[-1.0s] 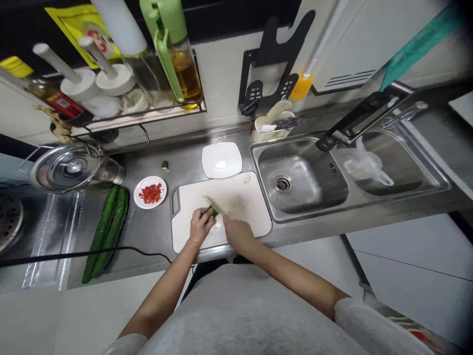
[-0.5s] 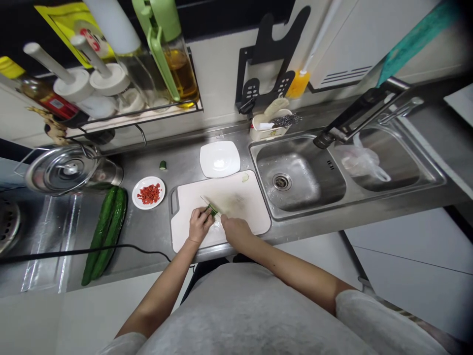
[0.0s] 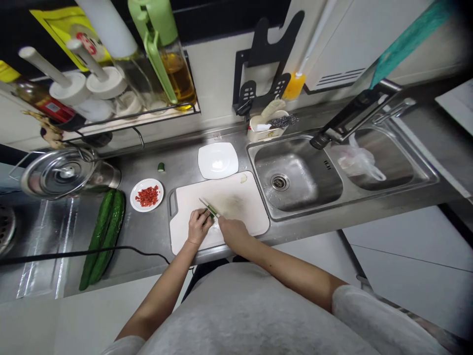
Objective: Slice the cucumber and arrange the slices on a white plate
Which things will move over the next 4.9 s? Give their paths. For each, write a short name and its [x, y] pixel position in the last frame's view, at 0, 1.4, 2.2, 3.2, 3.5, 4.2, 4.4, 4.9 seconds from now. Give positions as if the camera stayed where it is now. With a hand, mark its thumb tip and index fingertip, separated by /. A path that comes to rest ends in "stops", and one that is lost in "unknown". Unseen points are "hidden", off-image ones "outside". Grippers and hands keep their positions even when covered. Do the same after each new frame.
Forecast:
kitchen knife with black handle: [216, 214] [221, 216] [221, 214] [238, 206] [236, 202] [245, 202] [246, 201] [237, 211]
thin cucumber slice: hidden hidden hidden [221, 206] [218, 202] [204, 190] stops
left hand: [210, 216]/[211, 212] [210, 216]/[211, 210] [209, 216]/[210, 210] [218, 212]/[219, 204] [216, 205]/[219, 194] [201, 188]/[202, 185] [201, 188]/[202, 186] [196, 196]/[198, 193]
right hand: [226, 226]/[222, 225] [231, 228]/[227, 226] [233, 225]/[228, 223] [246, 210]/[241, 205] [245, 207]/[239, 203] [257, 207]/[253, 204] [256, 207]/[253, 204] [242, 216]/[242, 214]

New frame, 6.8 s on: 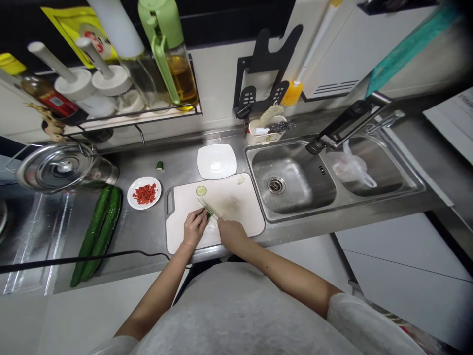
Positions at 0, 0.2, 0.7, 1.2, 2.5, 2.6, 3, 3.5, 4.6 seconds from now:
kitchen knife with black handle: hidden [216, 215] [216, 214] [216, 215] [218, 218] [220, 219] [234, 214] [238, 217] [245, 209]
thin cucumber slice: hidden hidden hidden hidden hidden hidden [219, 208] [221, 212] [207, 190]
left hand: [206, 217]/[208, 212] [206, 217]/[208, 212] [205, 217]/[208, 211] [205, 217]/[208, 211] [204, 217]/[206, 211] [204, 217]/[204, 211] [202, 210]/[202, 203] [217, 212]/[219, 207] [203, 188]/[202, 188]

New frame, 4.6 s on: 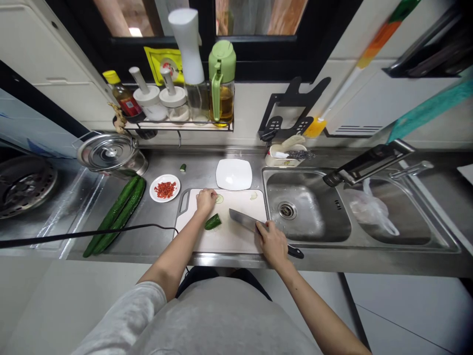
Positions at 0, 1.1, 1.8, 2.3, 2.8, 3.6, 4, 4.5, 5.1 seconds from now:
kitchen knife with black handle: [253, 224] [225, 224] stops
left hand: [217, 195]/[216, 195] [213, 224]/[218, 217] [213, 223]/[217, 217] [213, 222]/[217, 216] [213, 223]/[218, 217] [213, 222]/[217, 216] stops
right hand: [261, 232]/[257, 222] [230, 234]/[228, 229] [231, 239]/[227, 232] [231, 238]/[227, 232] [232, 240]/[228, 233] [231, 240]/[228, 234] [232, 239]/[228, 234] [230, 237]/[225, 232] [232, 235]/[229, 232]

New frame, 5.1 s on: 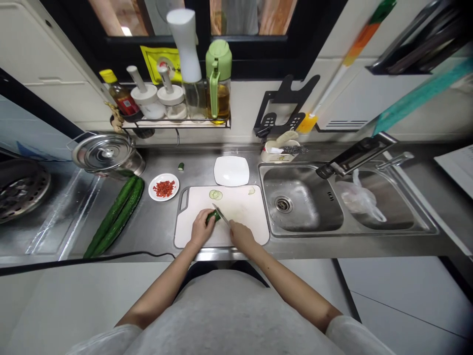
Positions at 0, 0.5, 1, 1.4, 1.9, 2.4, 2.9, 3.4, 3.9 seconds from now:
kitchen knife with black handle: [225, 219] [239, 218] [250, 216] [252, 218] [252, 218] [250, 215] [237, 219] [225, 221] [225, 219]
thin cucumber slice: hidden [222, 208] [223, 203] [225, 202] [221, 195] stops
left hand: [213, 216]/[215, 211] [211, 204]/[213, 202] [222, 205]/[216, 203] [221, 202]/[221, 199] [216, 195]/[216, 190] [211, 196]/[212, 195] [218, 221]/[218, 212] [215, 221]/[216, 214] [214, 220]/[216, 213]
right hand: [233, 229]/[230, 226] [246, 223]/[240, 217] [256, 222]/[251, 215] [258, 224]/[254, 217] [259, 224]/[254, 218] [250, 219]/[250, 220] [239, 224]/[240, 223] [231, 229]/[231, 228] [231, 231]/[230, 229]

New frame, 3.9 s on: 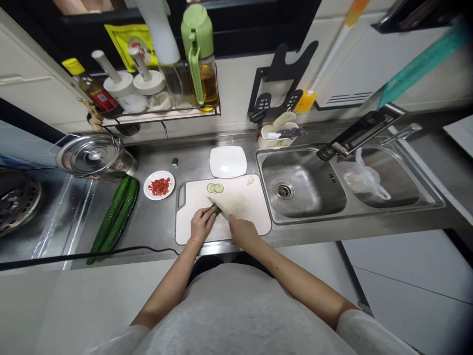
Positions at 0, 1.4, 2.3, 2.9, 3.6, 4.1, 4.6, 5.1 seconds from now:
kitchen knife with black handle: [225, 213] [226, 216] [224, 214] [224, 216] [228, 217] [242, 212] [245, 212] [245, 207]
thin cucumber slice: hidden hidden hidden hidden hidden [226, 206] [228, 205] [226, 193]
left hand: [213, 215]/[215, 208] [213, 214]/[214, 207] [213, 214]/[214, 208] [213, 214]/[214, 208] [212, 214]/[213, 208] [214, 202]/[213, 195] [224, 205]/[226, 199] [221, 191]/[224, 189]
right hand: [231, 224]/[231, 222] [237, 227]/[232, 224] [236, 226]/[231, 224] [235, 226]/[230, 224] [235, 223]/[234, 221] [251, 218]/[243, 210] [252, 216]/[244, 208] [252, 212]/[245, 204]

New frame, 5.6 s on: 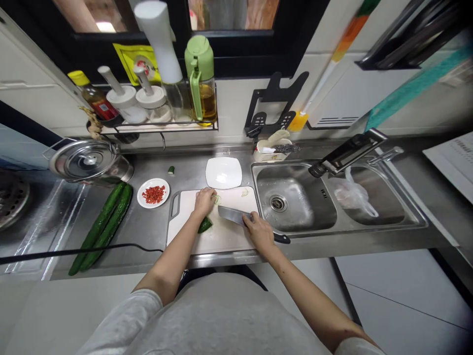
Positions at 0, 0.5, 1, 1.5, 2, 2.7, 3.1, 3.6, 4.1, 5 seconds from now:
kitchen knife with black handle: [242, 218] [244, 217] [230, 227] [219, 229] stops
left hand: [215, 197]/[217, 196] [199, 199]/[200, 198] [205, 227]/[207, 219] stops
right hand: [247, 224]/[243, 216] [248, 222]/[246, 218] [232, 230]/[232, 228] [224, 238]/[223, 235] stops

